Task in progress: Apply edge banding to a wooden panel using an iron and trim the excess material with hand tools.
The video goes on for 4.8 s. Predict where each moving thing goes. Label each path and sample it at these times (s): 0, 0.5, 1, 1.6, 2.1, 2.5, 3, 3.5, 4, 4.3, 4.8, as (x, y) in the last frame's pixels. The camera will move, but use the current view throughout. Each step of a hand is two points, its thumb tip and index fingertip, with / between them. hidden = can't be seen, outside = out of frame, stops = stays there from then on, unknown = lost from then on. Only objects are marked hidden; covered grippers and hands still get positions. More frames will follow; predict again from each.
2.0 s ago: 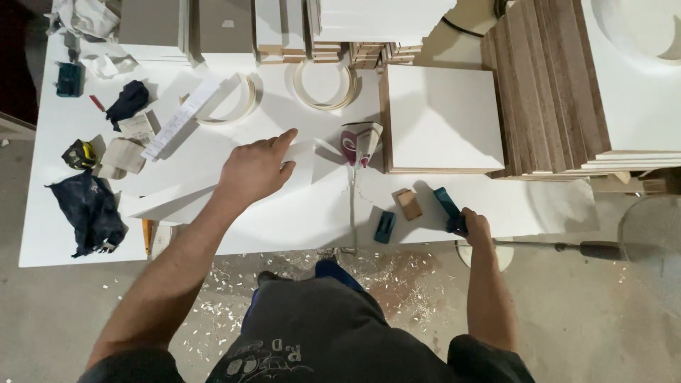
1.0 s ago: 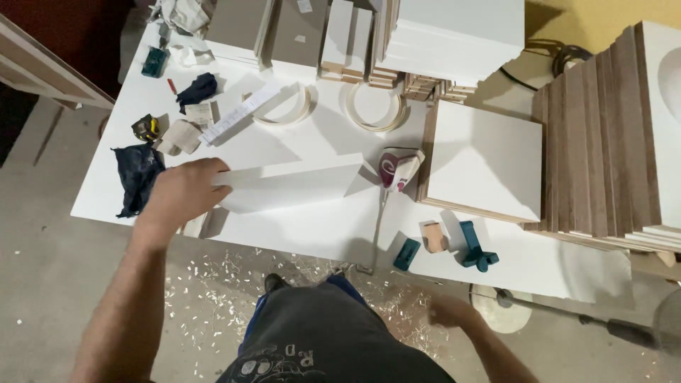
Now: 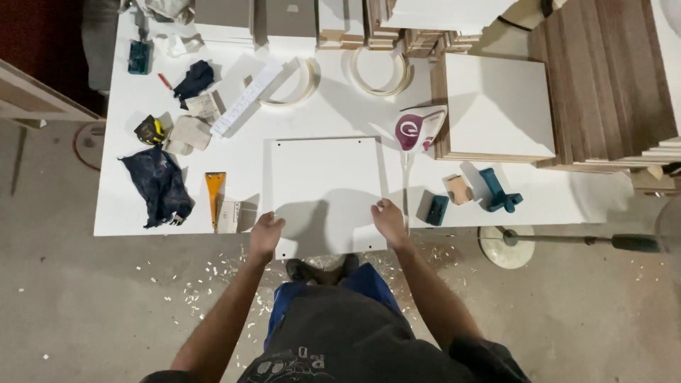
teal rectangular edge trimmer: (436, 210) (439, 210) (398, 254) (267, 265) (272, 259) (286, 258) (389, 244) (438, 235) (430, 211) stops
small wooden block: (458, 189) (458, 189) (458, 189) (458, 189) (458, 189) (458, 189) (458, 189) (458, 189) (453, 190) (418, 238) (228, 241)
left hand: (285, 220)/(272, 215) (303, 221)/(301, 205) (344, 224)/(359, 203) (343, 227)/(356, 206) (342, 227)/(355, 206) (344, 228)/(359, 207) (343, 229)/(359, 214) (347, 228)/(363, 214) (350, 227)/(364, 214) (342, 225)/(359, 213) (251, 176)/(251, 172)
right hand: (371, 206)/(378, 204) (438, 207)/(457, 206) (401, 250)/(414, 244) (271, 266)/(287, 265) (276, 257)/(289, 259) (293, 256)/(306, 258) (393, 238)/(399, 240) (438, 234)/(448, 236) (453, 188)/(458, 190) (413, 232)/(417, 237) (210, 247)/(238, 238)

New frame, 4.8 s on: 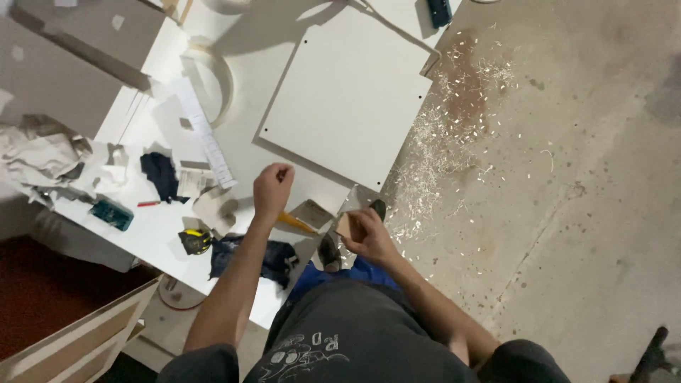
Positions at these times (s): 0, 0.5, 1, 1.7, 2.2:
small wooden block: (348, 226) (327, 232) (331, 256) (355, 236) (414, 236)
folded grey sandpaper: (312, 213) (311, 213) (323, 241) (350, 223) (411, 231)
left hand: (295, 172)/(290, 170) (295, 220)/(289, 205) (328, 257)/(332, 242) (353, 242)/(356, 227) (377, 226)/(378, 219)
right hand: (343, 244)/(349, 216) (327, 245)/(325, 214) (326, 266)/(326, 246) (346, 248)/(347, 230) (433, 234)/(408, 214)

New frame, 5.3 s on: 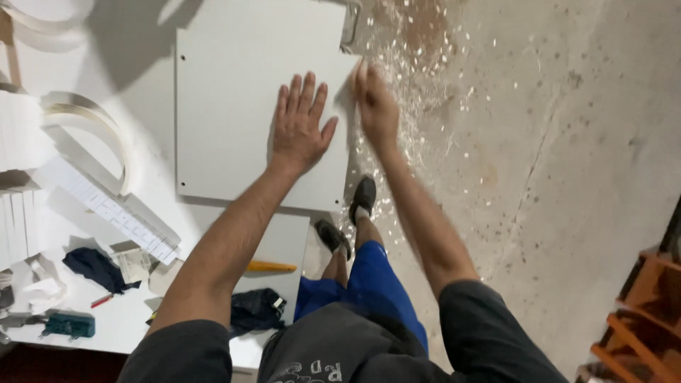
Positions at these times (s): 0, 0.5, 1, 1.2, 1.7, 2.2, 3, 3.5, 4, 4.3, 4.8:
folded grey sandpaper: (361, 77) (347, 195) (337, 231) (322, 230) (285, 230) (285, 230) (285, 230) (285, 230) (285, 230) (285, 230) (275, 231)
yellow scraper: (266, 266) (266, 266) (266, 266) (266, 266) (266, 278) (330, 238) (345, 165) (357, 99) (405, 131) (437, 182) (306, 284)
left hand: (338, 121)/(327, 86) (337, 117)/(326, 84) (334, 119)/(326, 88) (332, 119)/(325, 89) (333, 122)/(326, 92) (332, 120)/(325, 91) (330, 116)/(326, 89) (329, 116)/(327, 89) (337, 117)/(337, 101) (449, 164)/(442, 159) (399, 171)/(390, 163)
right hand: (359, 108)/(356, 87) (346, 201)/(343, 184) (327, 245)/(329, 230) (273, 251)/(264, 243) (264, 280)/(264, 275) (329, 237)/(324, 237) (345, 161)/(340, 165) (358, 92)/(354, 96) (406, 136)/(402, 133) (439, 193)/(439, 180) (297, 281)/(299, 282)

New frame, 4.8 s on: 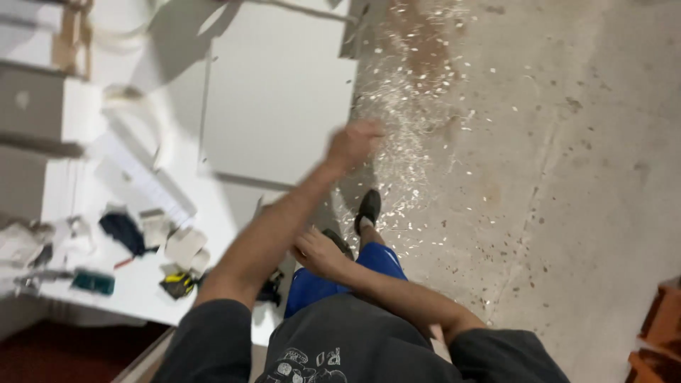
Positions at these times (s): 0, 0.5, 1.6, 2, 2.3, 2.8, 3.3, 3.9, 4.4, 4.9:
folded grey sandpaper: (274, 200) (265, 201) (349, 199) (345, 188) (348, 160) (345, 183) (350, 142) (351, 131) (361, 72) (360, 85)
yellow scraper: (299, 251) (270, 242) stops
left hand: (384, 148)/(377, 143) (248, 137)/(240, 135) (331, 109)/(316, 84) stops
right hand: (291, 247)/(293, 247) (273, 221)/(267, 201) (358, 187)/(356, 179) (338, 200)/(344, 185) (343, 174)/(345, 163) (343, 186)/(342, 170) (343, 152)/(344, 141) (351, 131)/(354, 120) (354, 84)/(356, 77) (353, 84)/(352, 74)

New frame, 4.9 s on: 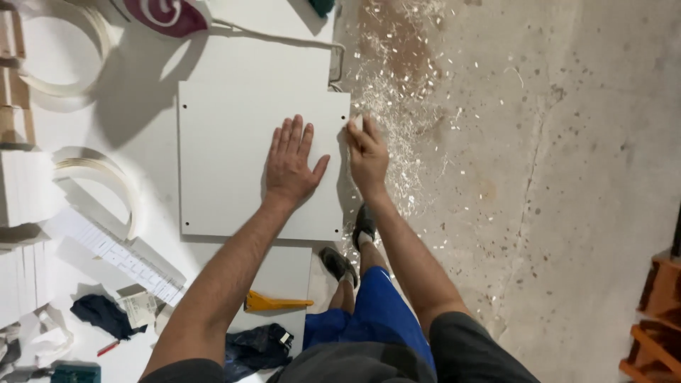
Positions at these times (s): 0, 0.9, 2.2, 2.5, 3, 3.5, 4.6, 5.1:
folded grey sandpaper: (356, 124) (342, 231) (353, 122) (355, 109) (352, 183) (342, 209) (342, 93) (339, 87)
left hand: (330, 154)/(310, 123) (325, 152)/(311, 124) (319, 147)/(309, 122) (319, 148)/(309, 122) (317, 146)/(309, 120) (316, 146)/(308, 120) (310, 145)/(306, 121) (309, 147)/(305, 123)
right hand: (347, 123)/(346, 113) (337, 231)/(338, 220) (341, 136)/(344, 126) (341, 119)/(343, 109) (344, 206)/(342, 191) (331, 213)/(335, 201) (338, 118)/(332, 108) (338, 110)/(334, 105)

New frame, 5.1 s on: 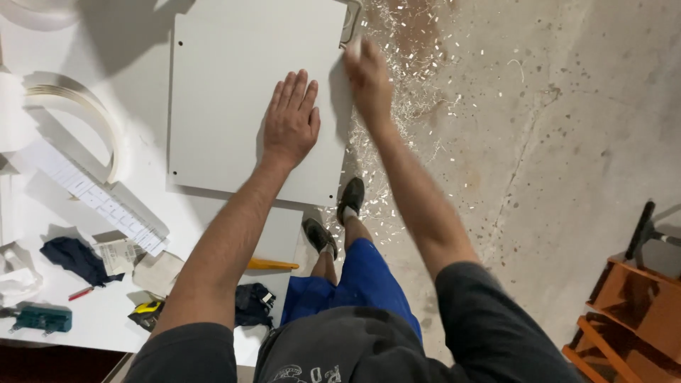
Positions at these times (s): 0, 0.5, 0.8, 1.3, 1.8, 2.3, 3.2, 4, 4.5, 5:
small wooden block: hidden hidden hidden hidden hidden (273, 233) (273, 233) (316, 233) (345, 233) (350, 278)
folded grey sandpaper: (354, 48) (343, 114) (334, 156) (355, 93) (273, 221) (274, 226) (274, 226) (315, 229) (343, 232) (347, 278)
left hand: (315, 109)/(315, 82) (315, 108)/(314, 82) (314, 107)/(313, 80) (314, 108)/(314, 80) (311, 106)/(313, 83) (304, 104)/(309, 86) (307, 103)/(310, 86) (307, 104)/(310, 87) (305, 156)/(302, 150) (363, 315)/(349, 292)
right hand: (352, 71)/(347, 67) (337, 118)/(341, 109) (325, 175)/(321, 167) (351, 106)/(359, 93) (260, 240)/(258, 231) (334, 62)/(347, 25) (331, 199)/(331, 189) (273, 244)/(265, 220) (356, 225)/(337, 207) (360, 272)/(344, 231)

